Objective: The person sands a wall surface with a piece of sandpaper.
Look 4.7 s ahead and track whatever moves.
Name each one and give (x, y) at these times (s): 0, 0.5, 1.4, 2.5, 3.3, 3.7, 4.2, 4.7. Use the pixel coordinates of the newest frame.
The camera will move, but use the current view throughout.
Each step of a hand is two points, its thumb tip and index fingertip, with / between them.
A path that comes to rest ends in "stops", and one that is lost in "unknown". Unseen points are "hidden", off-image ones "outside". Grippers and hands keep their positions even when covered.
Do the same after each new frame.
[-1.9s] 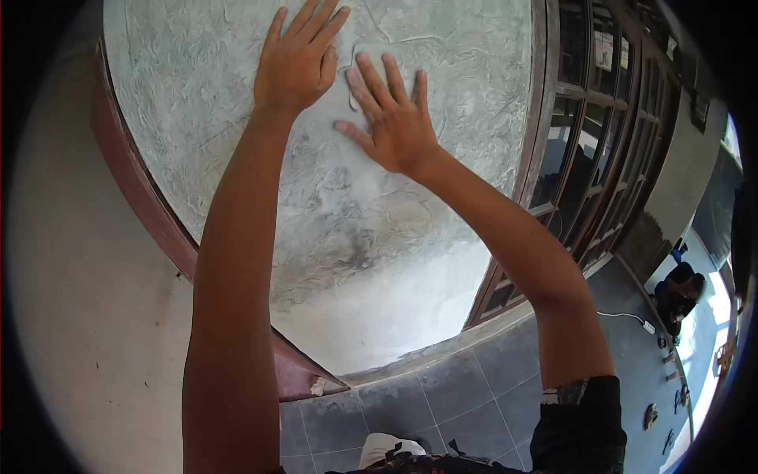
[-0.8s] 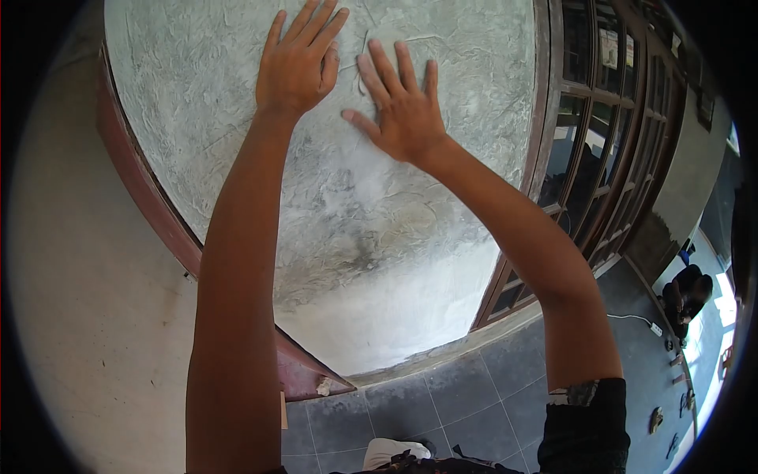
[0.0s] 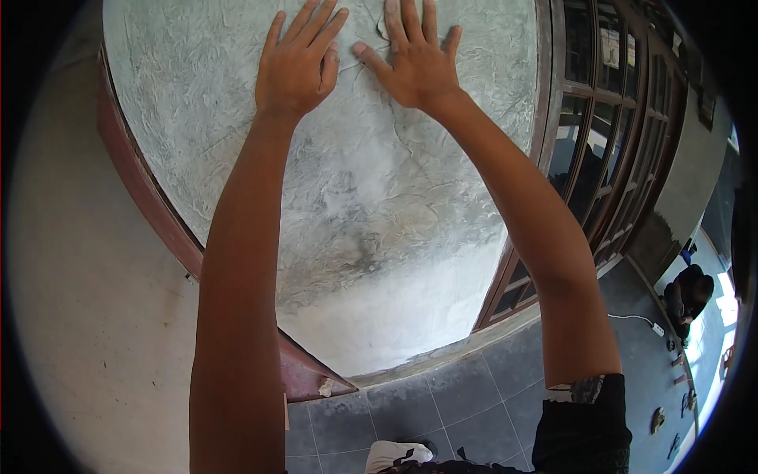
pale grey-green sandpaper piece: (400, 19) (379, 62) (375, 77) (376, 61) (412, 3) (423, 8) (365, 103) (386, 42)
right hand: (350, 55)/(387, 1) (333, 118)/(365, 51) (344, 132)/(358, 69) (344, 122)/(360, 60) (362, 39)/outside (369, 47)/outside (331, 184)/(346, 116) (340, 106)/(376, 42)

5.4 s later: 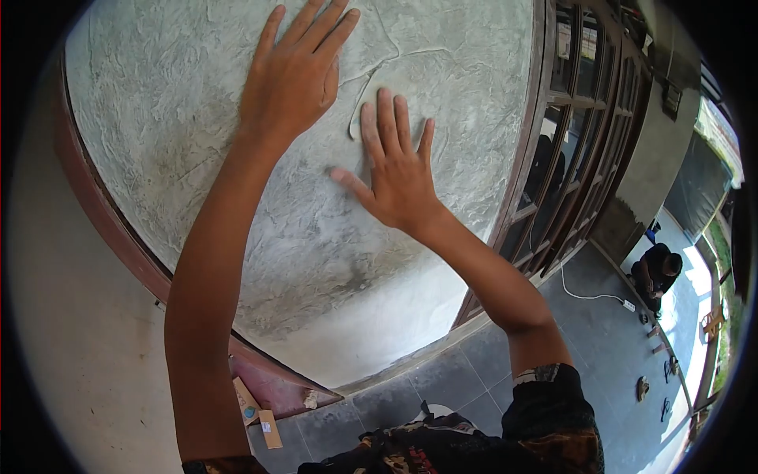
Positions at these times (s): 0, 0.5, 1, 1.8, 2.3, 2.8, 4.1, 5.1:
pale grey-green sandpaper piece: (374, 109) (404, 18) (373, 103) (359, 123) (409, 15) (373, 89) (387, 18) (379, 111)
right hand: (329, 179)/(365, 108) (341, 85)/(396, 24) (323, 189)/(359, 106) (327, 207)/(347, 131) (348, 83)/(401, 19) (328, 181)/(364, 102) (346, 95)/(377, 23) (356, 186)/(367, 120)

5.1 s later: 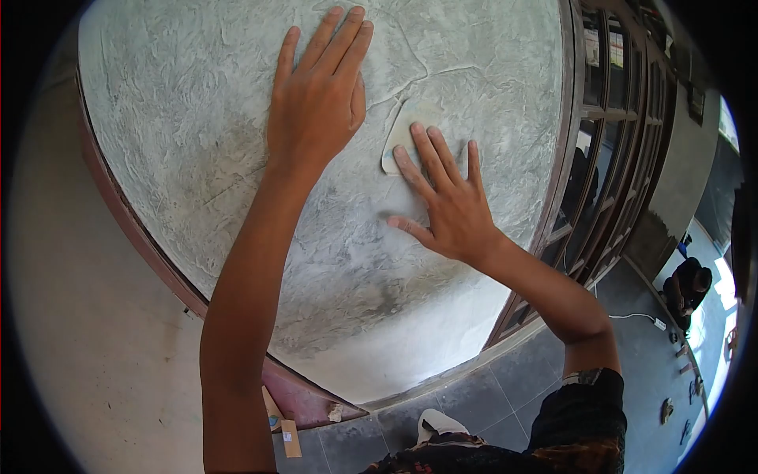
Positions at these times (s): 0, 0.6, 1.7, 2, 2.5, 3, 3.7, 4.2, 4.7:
pale grey-green sandpaper piece: (409, 135) (415, 54) hidden hidden (385, 88) (374, 83) (392, 120) hidden hidden
left hand: (349, 69)/(372, 28) (344, 77)/(357, 32) (368, 75)/(369, 27) (388, 67)/(378, 18) (420, 130)/(396, 89) (419, 117)/(393, 78) (426, 156)/(412, 116) (413, 83)/(402, 35) (408, 74)/(401, 28)
right hand: (387, 214)/(397, 144) (383, 142)/(398, 68) (364, 120)/(357, 42) (430, 83)/(423, 26) (439, 76)/(425, 37) unknown

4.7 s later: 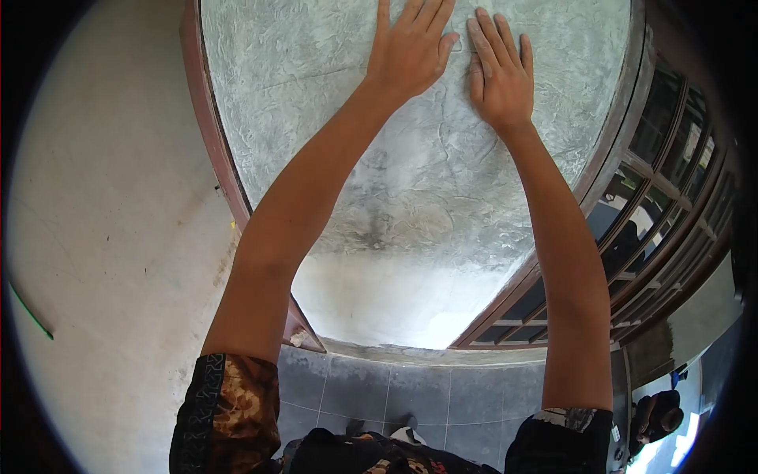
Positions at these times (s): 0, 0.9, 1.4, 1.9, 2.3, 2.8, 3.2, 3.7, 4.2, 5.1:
pale grey-green sandpaper piece: hidden (409, 54) (424, 27) (421, 39) (418, 48) (414, 60) (412, 74) hidden hidden (414, 71)
left hand: (450, 47)/(452, 9) (435, 99)/(431, 58) (446, 82)/(444, 43) (468, 33)/outside (459, 31)/outside (443, 99)/(433, 61) (443, 94)/(429, 55) (449, 53)/(433, 14) (461, 53)/(445, 12) (446, 110)/(432, 74)

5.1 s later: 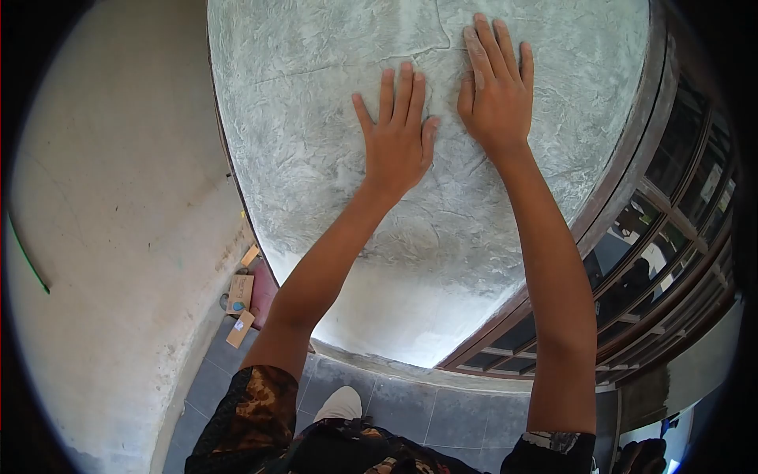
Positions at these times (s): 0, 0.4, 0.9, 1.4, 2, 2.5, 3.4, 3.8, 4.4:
pale grey-green sandpaper piece: (402, 71) (410, 46) (409, 50) (407, 53) (403, 42) (399, 33) hidden hidden (410, 66)
left hand: (435, 114)/(421, 74) (437, 91)/(429, 47) (439, 19)/outside (439, 92)/(426, 48) (442, 30)/outside (439, 71)/(421, 27) (447, 43)/outside (448, 39)/outside (444, 94)/(427, 51)

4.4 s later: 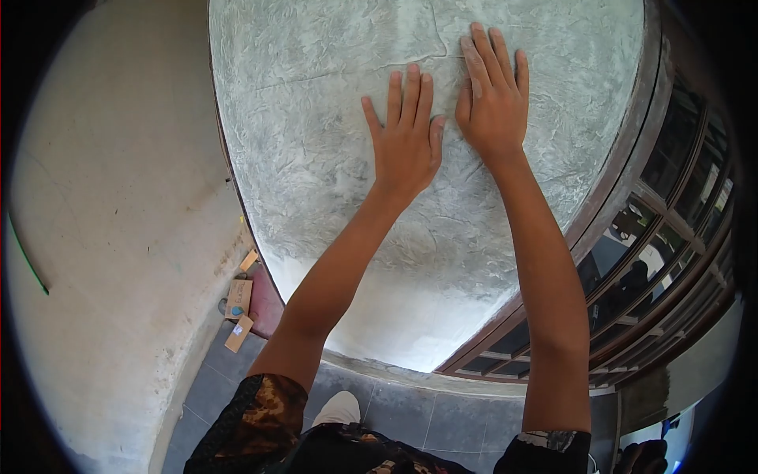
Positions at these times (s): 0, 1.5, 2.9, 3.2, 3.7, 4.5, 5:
pale grey-green sandpaper piece: (407, 73) (412, 57) (404, 65) (403, 24) (402, 71) (406, 85) (405, 102)
left hand: (440, 101)/(424, 58) (439, 91)/(436, 47) (437, 91)/(430, 47) (431, 74)/(423, 31) (434, 102)/(421, 58) (443, 114)/(419, 74) (451, 114)/(408, 83)

